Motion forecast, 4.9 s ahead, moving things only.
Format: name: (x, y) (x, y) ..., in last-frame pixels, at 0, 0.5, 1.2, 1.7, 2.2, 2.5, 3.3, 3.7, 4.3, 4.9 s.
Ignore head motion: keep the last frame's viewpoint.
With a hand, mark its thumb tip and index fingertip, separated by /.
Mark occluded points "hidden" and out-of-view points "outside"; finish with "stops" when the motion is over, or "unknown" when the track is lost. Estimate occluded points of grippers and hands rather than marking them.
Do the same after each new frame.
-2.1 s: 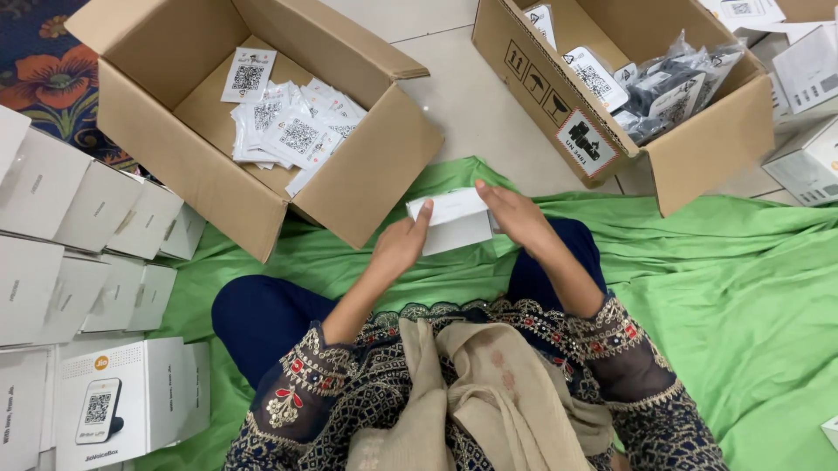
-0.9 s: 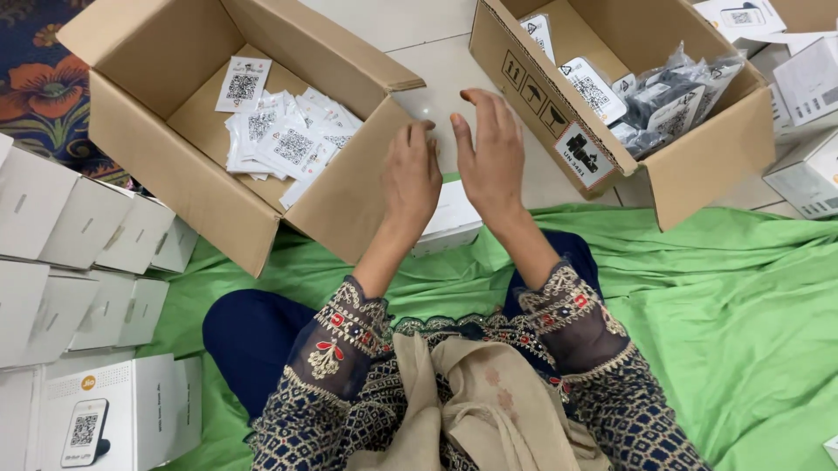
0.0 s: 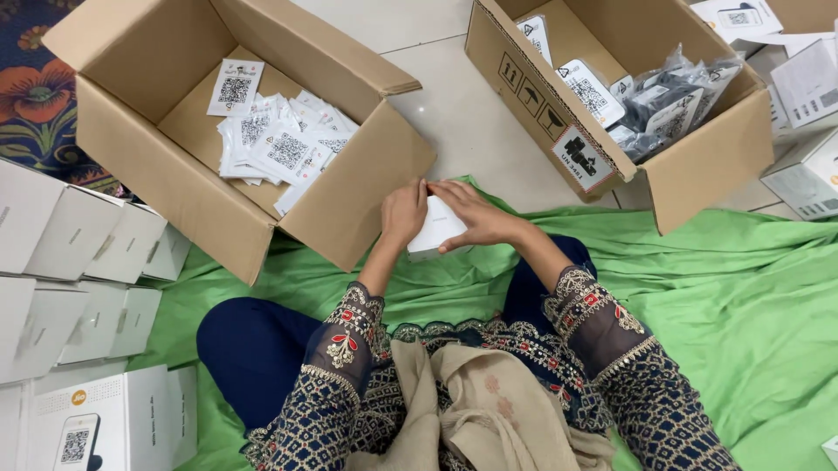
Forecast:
white Jio product box: (436, 228) (438, 231) (434, 223) (437, 227) (442, 234) (458, 247) (79, 335) outside outside outside
left hand: (424, 181)/(422, 189) (424, 184)/(421, 194) (415, 165)/(414, 162) (417, 180)/(413, 185) (401, 195)/(422, 203) (424, 206)/(452, 220) (57, 343)/(38, 276) outside (166, 256)/(162, 244) (776, 158)/(788, 140)
right hand: (441, 254)/(431, 185) (445, 259)/(434, 196) (436, 241)/(434, 167) (436, 175)/(459, 165) (463, 181)/(460, 202) (487, 197)/(462, 218) (135, 281)/(112, 296) (40, 417)/(79, 405) (191, 266)/(186, 261) (818, 162)/outside

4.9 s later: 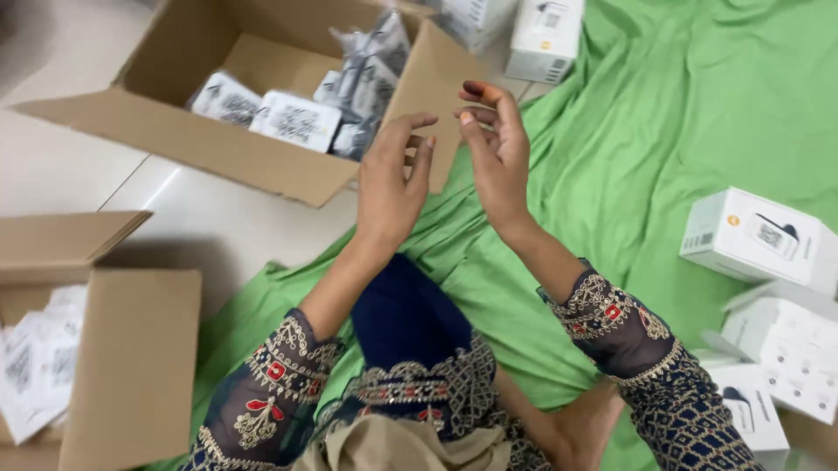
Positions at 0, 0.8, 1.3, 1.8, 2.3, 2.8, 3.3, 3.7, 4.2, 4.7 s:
white Jio product box: (759, 238) (718, 202) (552, 141) (235, 280) (201, 370) (197, 389) (210, 377) (230, 358) (241, 344) (229, 332)
left hand: (428, 139)/(426, 117) (669, 209)/(642, 208) (498, 160)/(481, 137) (150, 284)/(193, 275) (161, 342)/(176, 329) (227, 396)/(187, 357) (261, 369)/(199, 346) (274, 377)/(210, 343) (266, 375)/(207, 345) (81, 376)/(56, 364)
right hand: (461, 118)/(464, 89) (758, 188)/(770, 207) (606, 137)/(594, 145) (317, 252)/(342, 231) (255, 326)/(260, 318) (224, 339)/(225, 342) (138, 282)/(149, 270) (212, 363)/(166, 329) (257, 328)/(205, 320) (137, 377)/(80, 327)

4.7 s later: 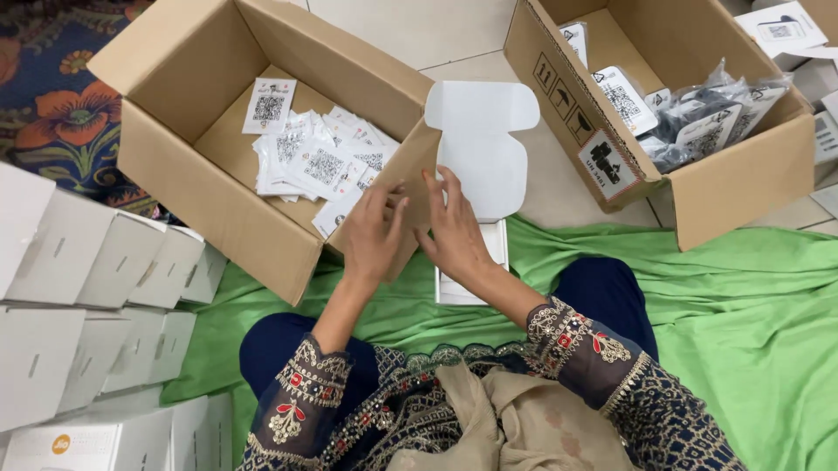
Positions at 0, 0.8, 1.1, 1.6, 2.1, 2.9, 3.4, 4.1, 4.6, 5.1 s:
plastic-wrapped QR speaker device: (704, 136) (686, 107) (671, 128) (737, 48) (467, 250) (471, 250) (464, 256) stops
left hand: (408, 205)/(403, 186) (699, 87)/(717, 55) (678, 126)/(691, 95) (651, 118)/(642, 49) (451, 201)/(449, 195) (450, 213)/(438, 210) (466, 290)/(457, 228) (458, 300)/(462, 238) (378, 193)/(377, 184) (351, 189)/(358, 154)
right hand: (420, 233)/(433, 172) (686, 111)/(667, 88) (664, 131)/(651, 98) (720, 101)/(776, 15) (499, 251)/(481, 257) (478, 218)/(475, 210) (468, 223)/(476, 224) (481, 272)/(474, 236) (390, 203)/(385, 183) (358, 203)/(363, 199)

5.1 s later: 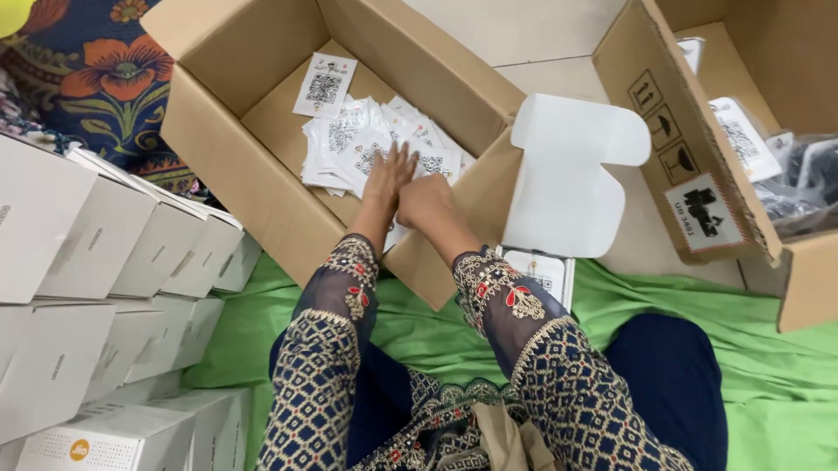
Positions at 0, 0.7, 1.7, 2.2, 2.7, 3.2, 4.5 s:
white Jio leaflet: hidden (343, 188) (547, 220) (525, 241) (333, 165) (322, 161) hidden
left hand: (398, 188)/(412, 150) (399, 172)/(401, 169) (518, 196)/(512, 186) (503, 222)/(499, 212) (312, 149)/(302, 129) (392, 168)/(395, 137) (506, 253)/(510, 244)
right hand: (408, 213)/(413, 208) (408, 189)/(406, 184) (571, 231)/(579, 220) (552, 249)/(552, 247) (401, 214)/(399, 202) (393, 222)/(406, 220) (559, 266)/(565, 261)

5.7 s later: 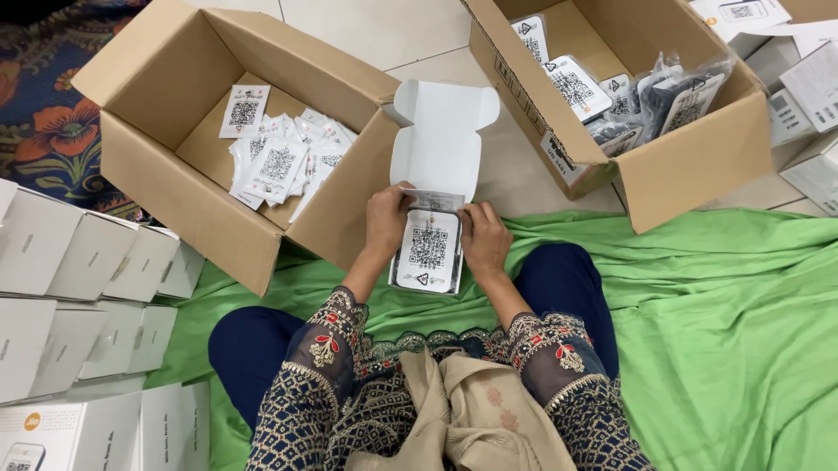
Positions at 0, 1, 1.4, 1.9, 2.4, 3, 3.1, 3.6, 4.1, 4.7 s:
QR code card in clear sleeve: (433, 200) (445, 190) (444, 189) (443, 180) (438, 169) (442, 170) (443, 171) (435, 180) (433, 205) (431, 252)
left hand: (409, 196)/(414, 193) (410, 207)/(411, 200) (416, 211)/(412, 196) (413, 210)/(413, 203) (415, 210)/(409, 200) (415, 211)/(413, 204) (415, 211)/(411, 202) (416, 212)/(411, 202) (405, 219)/(411, 209) (421, 228)/(409, 207)
right hand: (460, 212)/(464, 211) (458, 214)/(464, 211) (463, 219)/(460, 210) (460, 211)/(465, 210) (468, 217)/(462, 208) (465, 217)/(464, 214) (466, 217)/(465, 213) (465, 226)/(458, 216) (467, 236)/(452, 222) (465, 262)/(447, 250)

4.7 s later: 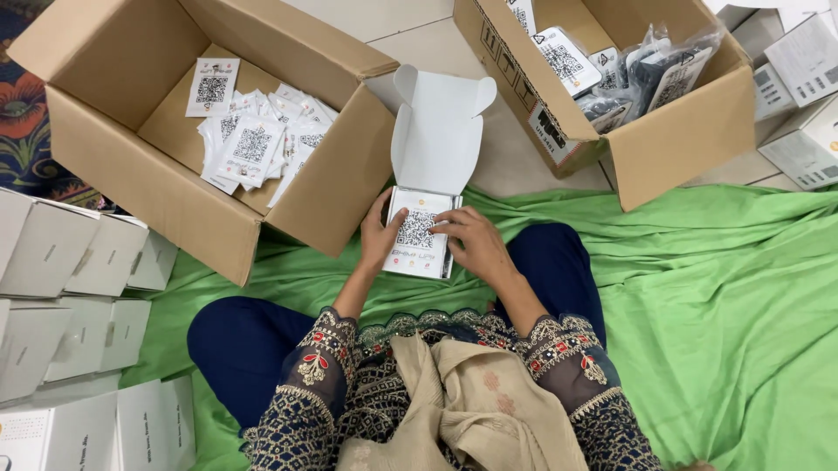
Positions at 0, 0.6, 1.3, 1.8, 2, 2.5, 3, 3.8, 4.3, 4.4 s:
white Jio product box: (422, 233) (426, 229) (417, 238) (420, 257) (422, 257) (430, 251) (422, 218) (420, 202) stops
QR code card in clear sleeve: (418, 233) (427, 248) (427, 248) hidden hidden hidden hidden hidden hidden hidden
left hand: (406, 211)/(393, 189) (395, 166)/(403, 159) (385, 218)/(394, 193) (394, 236)/(405, 216) (402, 257)/(404, 220) (392, 223)/(398, 226) (405, 184)/(397, 174) (393, 151)/(384, 153) (393, 146)/(379, 164) (393, 147)/(377, 166)
right hand: (452, 244)/(433, 233) (476, 193)/(483, 176) (463, 226)/(457, 195) (455, 230)/(457, 216) (447, 244)/(454, 211) (456, 211)/(466, 208) (442, 202)/(449, 177) (445, 195)/(426, 171) (443, 189)/(426, 168) (444, 187)/(427, 171)

